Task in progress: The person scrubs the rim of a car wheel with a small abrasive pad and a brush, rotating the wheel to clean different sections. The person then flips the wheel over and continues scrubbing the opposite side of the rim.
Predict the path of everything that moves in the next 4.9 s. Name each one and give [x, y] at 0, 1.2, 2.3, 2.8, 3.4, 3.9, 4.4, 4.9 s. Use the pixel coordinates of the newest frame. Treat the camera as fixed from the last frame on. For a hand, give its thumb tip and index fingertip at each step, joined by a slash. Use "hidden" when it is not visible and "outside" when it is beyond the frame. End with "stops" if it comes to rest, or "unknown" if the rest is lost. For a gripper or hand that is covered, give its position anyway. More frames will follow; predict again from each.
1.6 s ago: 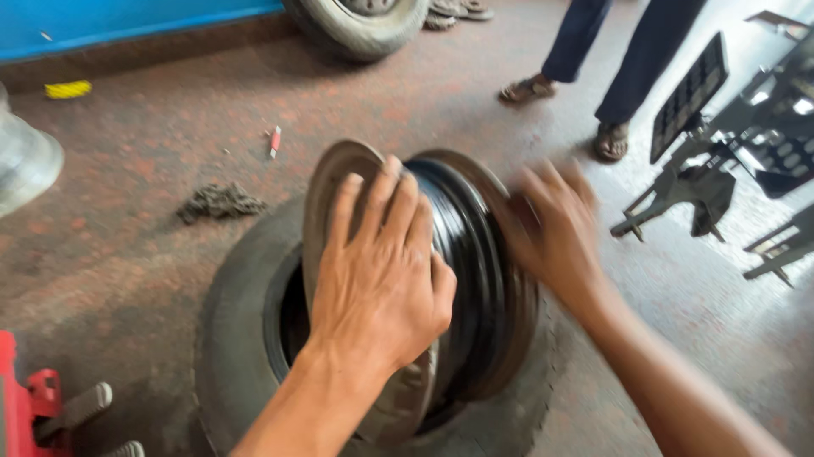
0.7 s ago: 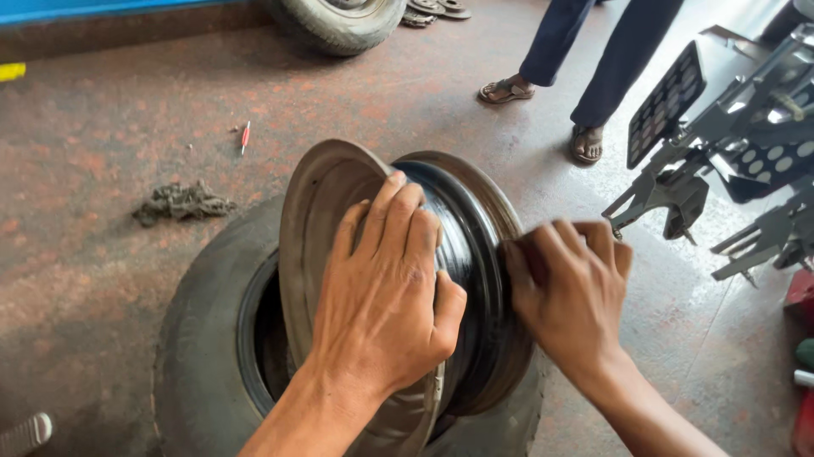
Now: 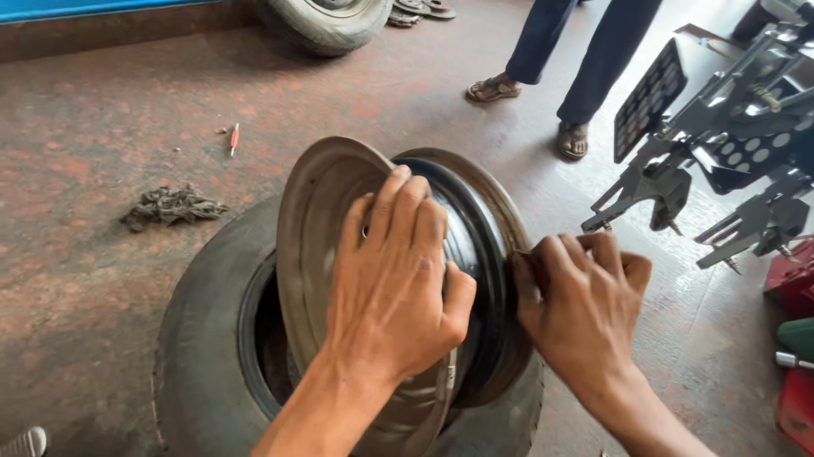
steel wheel rim: [404, 294] [413, 302] [408, 305] [421, 293] stops
small reddish-brown abrasive pad: [532, 269] [534, 241] [537, 281] [513, 197] [512, 211] [538, 270] [504, 194] [523, 212]
left hand: [452, 264]/[435, 207] [452, 265]/[439, 210] [449, 272]/[436, 216] [444, 264]/[430, 222] [441, 272]/[430, 233] [444, 273]/[435, 228] [442, 269]/[434, 221] [450, 270]/[434, 220]
right hand: [509, 248]/[529, 239] [509, 228]/[536, 237] [506, 255]/[523, 264] [493, 205]/[514, 214] [487, 204]/[507, 220] [512, 252]/[535, 270] [477, 185]/[505, 204] [499, 201]/[523, 214]

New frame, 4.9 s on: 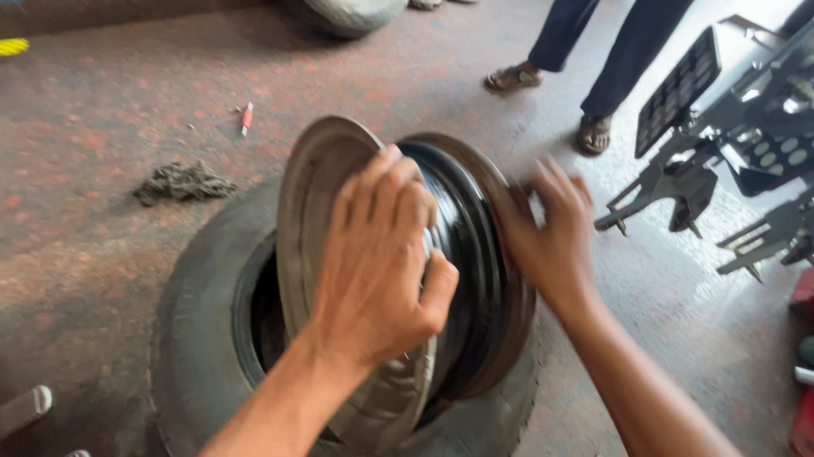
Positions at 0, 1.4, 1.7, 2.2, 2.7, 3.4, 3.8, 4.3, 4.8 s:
steel wheel rim: [407, 277] [397, 289] [396, 284] [400, 290] [402, 281] [391, 280] [387, 285] [397, 292] [403, 262]
small reddish-brown abrasive pad: [520, 203] [505, 193] [512, 185] [544, 294] [534, 208] [535, 274] [529, 296] [513, 177] [545, 272]
left hand: [438, 255]/[424, 204] [445, 258]/[437, 211] [444, 251]/[433, 202] [455, 252]/[443, 192] [450, 255]/[440, 204] [444, 253]/[435, 200] [440, 247]/[423, 189] [443, 256]/[433, 199] [437, 285]/[421, 314]
right hand: [497, 191]/[521, 205] [495, 193]/[515, 195] [500, 182]/[522, 186] [517, 257]/[541, 263] [502, 210]/[529, 217] [509, 257]/[530, 262] [504, 276]/[527, 291] [494, 168]/[512, 171] [523, 258]/[542, 266]

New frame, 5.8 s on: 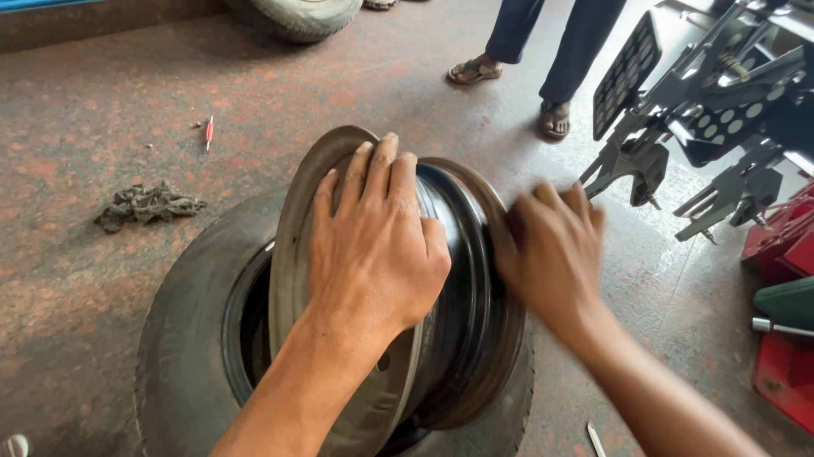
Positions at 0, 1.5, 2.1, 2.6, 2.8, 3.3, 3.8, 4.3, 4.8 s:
steel wheel rim: [399, 292] [399, 288] [407, 296] [396, 295] [409, 291] [405, 300] [405, 299] [409, 273] [408, 276]
small reddish-brown abrasive pad: [514, 226] [529, 271] [513, 190] [536, 284] [521, 189] [542, 292] [514, 191] [502, 173] [525, 230]
left hand: [421, 221]/[400, 153] [438, 222]/[425, 176] [443, 229]/[431, 182] [442, 216]/[427, 160] [445, 230]/[433, 178] [451, 221]/[435, 159] [443, 229]/[434, 177] [435, 221]/[425, 177] [431, 223]/[422, 184]
right hand: [497, 222]/[516, 227] [512, 261]/[528, 258] [492, 188]/[517, 201] [522, 266]/[537, 265] [517, 203]/[532, 206] [525, 263]/[538, 264] [494, 191]/[514, 188] [481, 170]/[503, 179] [497, 225]/[525, 244]

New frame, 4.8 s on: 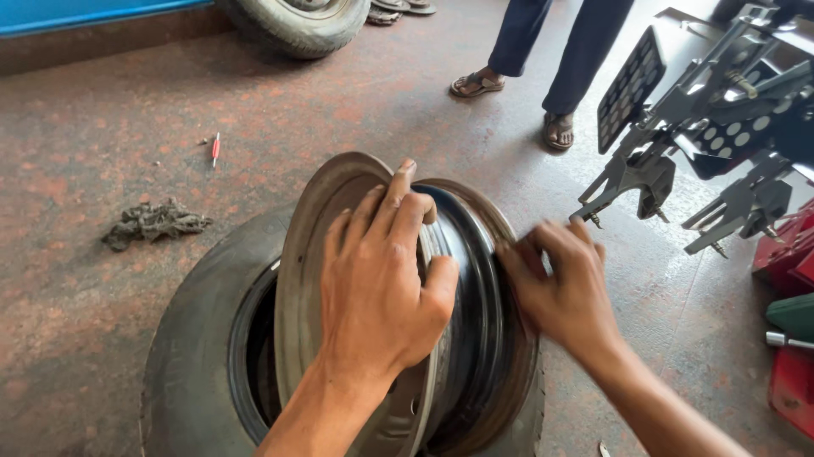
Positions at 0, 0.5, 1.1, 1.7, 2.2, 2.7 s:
steel wheel rim: [407, 311] [411, 324] [409, 319] [409, 336] [406, 329] [414, 335]
small reddish-brown abrasive pad: [528, 255] [474, 185] [544, 343] [506, 208] [549, 294] [524, 217]
left hand: [431, 256]/[421, 215] [434, 267]/[422, 227] [441, 254]/[432, 206] [451, 259]/[436, 216] [456, 252]/[445, 203] [463, 259]/[450, 215]
right hand: [499, 250]/[527, 269] [461, 194]/[481, 194] [519, 306]/[530, 288] [505, 217]/[516, 216] [532, 292]/[548, 295] [517, 223]/[534, 225]

